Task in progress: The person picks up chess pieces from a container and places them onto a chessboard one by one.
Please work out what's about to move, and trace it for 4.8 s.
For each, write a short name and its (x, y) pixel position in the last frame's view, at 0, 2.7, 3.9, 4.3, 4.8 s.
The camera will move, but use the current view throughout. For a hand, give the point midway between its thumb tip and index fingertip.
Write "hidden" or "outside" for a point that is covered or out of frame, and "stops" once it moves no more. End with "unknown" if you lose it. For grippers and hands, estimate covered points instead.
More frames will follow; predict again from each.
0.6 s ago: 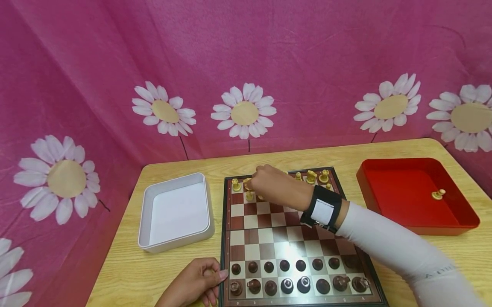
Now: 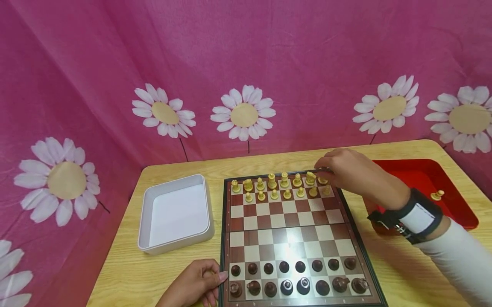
cream chess pawn: (437, 195) (436, 196) hidden (401, 162) (355, 156)
right hand: (317, 175) (429, 190) unknown

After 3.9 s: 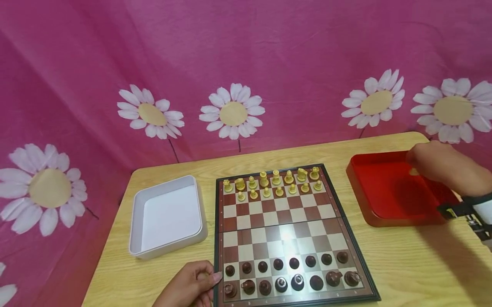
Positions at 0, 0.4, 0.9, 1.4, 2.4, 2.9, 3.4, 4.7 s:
cream chess pawn: hidden (388, 156) (343, 152) (311, 155) (259, 171) (238, 184) (229, 194) (227, 198)

